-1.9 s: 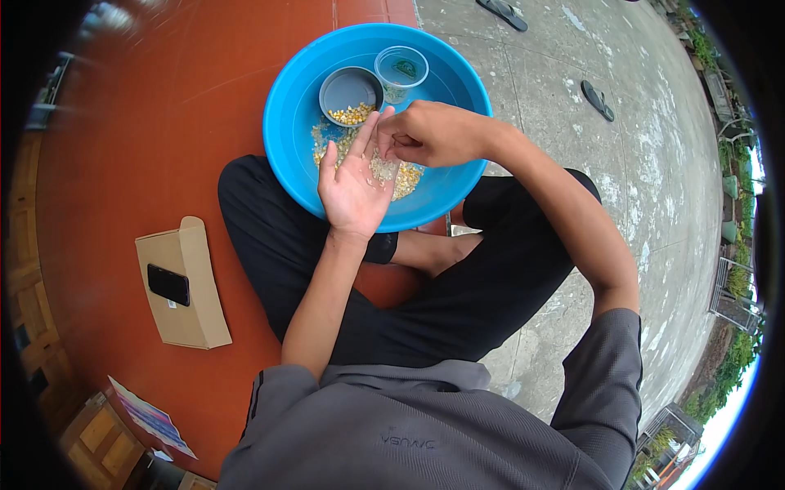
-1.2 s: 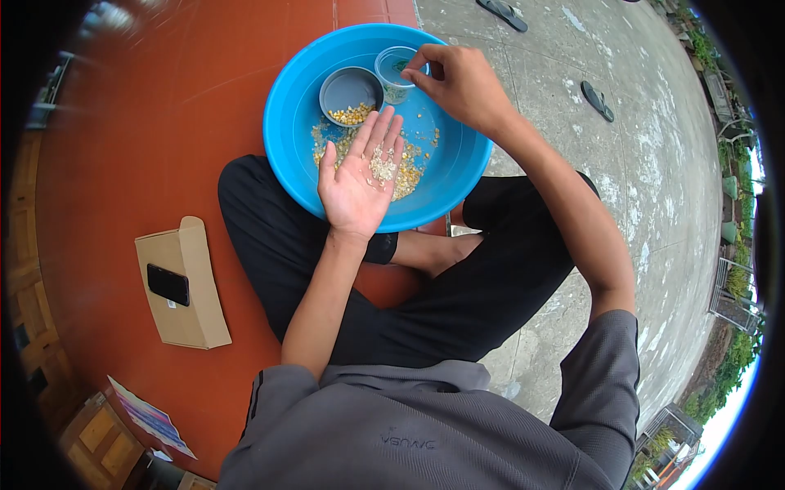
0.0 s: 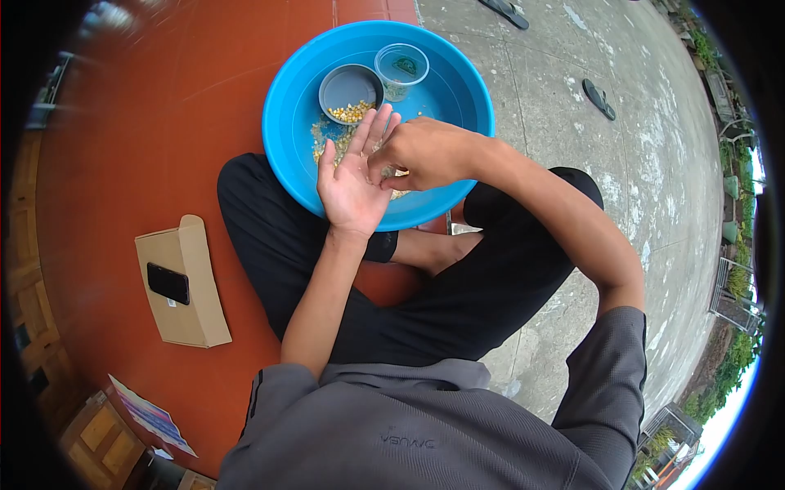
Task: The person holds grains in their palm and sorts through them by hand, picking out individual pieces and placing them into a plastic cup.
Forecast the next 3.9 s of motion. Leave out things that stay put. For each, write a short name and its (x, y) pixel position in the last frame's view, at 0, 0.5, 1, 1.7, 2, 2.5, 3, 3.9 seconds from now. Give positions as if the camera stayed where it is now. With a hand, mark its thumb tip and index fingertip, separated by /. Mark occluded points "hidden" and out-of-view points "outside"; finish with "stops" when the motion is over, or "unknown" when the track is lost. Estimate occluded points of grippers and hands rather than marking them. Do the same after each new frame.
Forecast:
right hand: (391, 187)/(384, 181) (386, 168)/(384, 162) (382, 184)/(382, 171) (376, 183)/(370, 174) (373, 183)/(371, 173) (396, 60)/(392, 51) (384, 112)/(375, 106) (403, 58)/(408, 55)

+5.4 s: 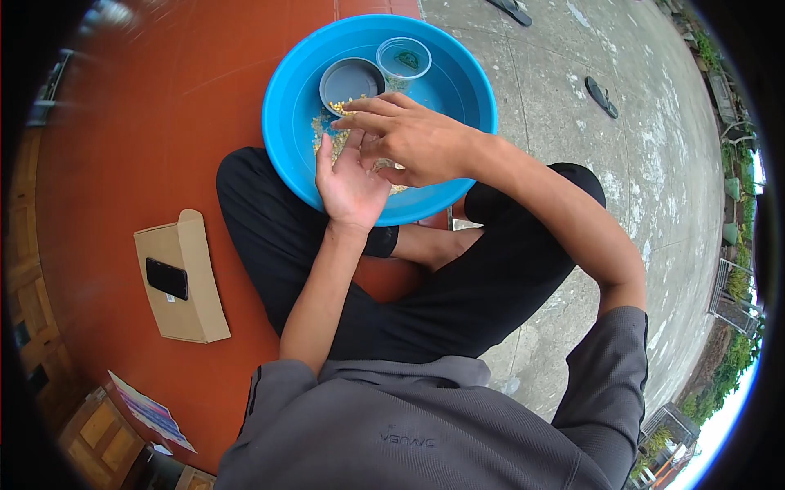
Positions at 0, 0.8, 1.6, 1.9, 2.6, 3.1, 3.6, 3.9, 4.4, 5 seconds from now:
right hand: (387, 170)/(372, 158) (385, 171)/(377, 161) (387, 172)/(369, 161) (384, 172)/(365, 161) (382, 156)/(377, 150) (422, 45)/(425, 38) (391, 134)/(377, 122) (388, 156)/(381, 150) (393, 155)/(379, 152) (381, 164)/(370, 160)

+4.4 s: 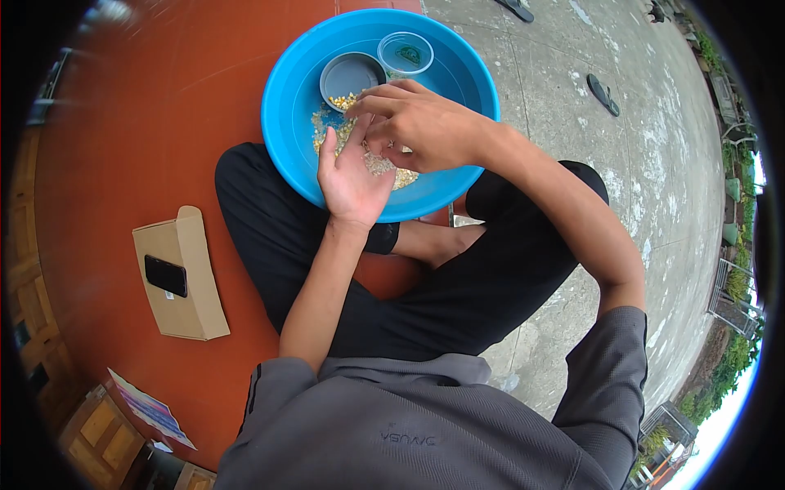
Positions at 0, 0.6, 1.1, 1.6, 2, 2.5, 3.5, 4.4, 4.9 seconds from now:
right hand: (395, 151)/(380, 147) (382, 160)/(371, 156) (375, 157)/(365, 140) (385, 160)/(374, 150) (383, 158)/(370, 148) (384, 155)/(370, 148) (375, 163)/(371, 149) (381, 114)/(375, 105) (408, 45)/(413, 41)

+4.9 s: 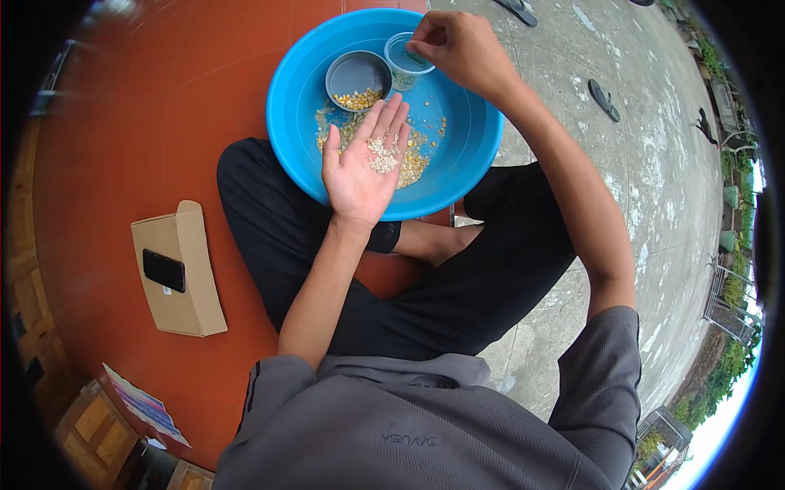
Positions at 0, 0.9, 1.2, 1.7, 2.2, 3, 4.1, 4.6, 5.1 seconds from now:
right hand: (417, 45)/(421, 41) (397, 164)/(391, 153) (399, 162)/(394, 152) (399, 154)/(393, 143) (432, 39)/(435, 35) (401, 170)/(392, 163) (399, 167)/(393, 160) (391, 167)/(379, 163) (386, 172)/(386, 162)

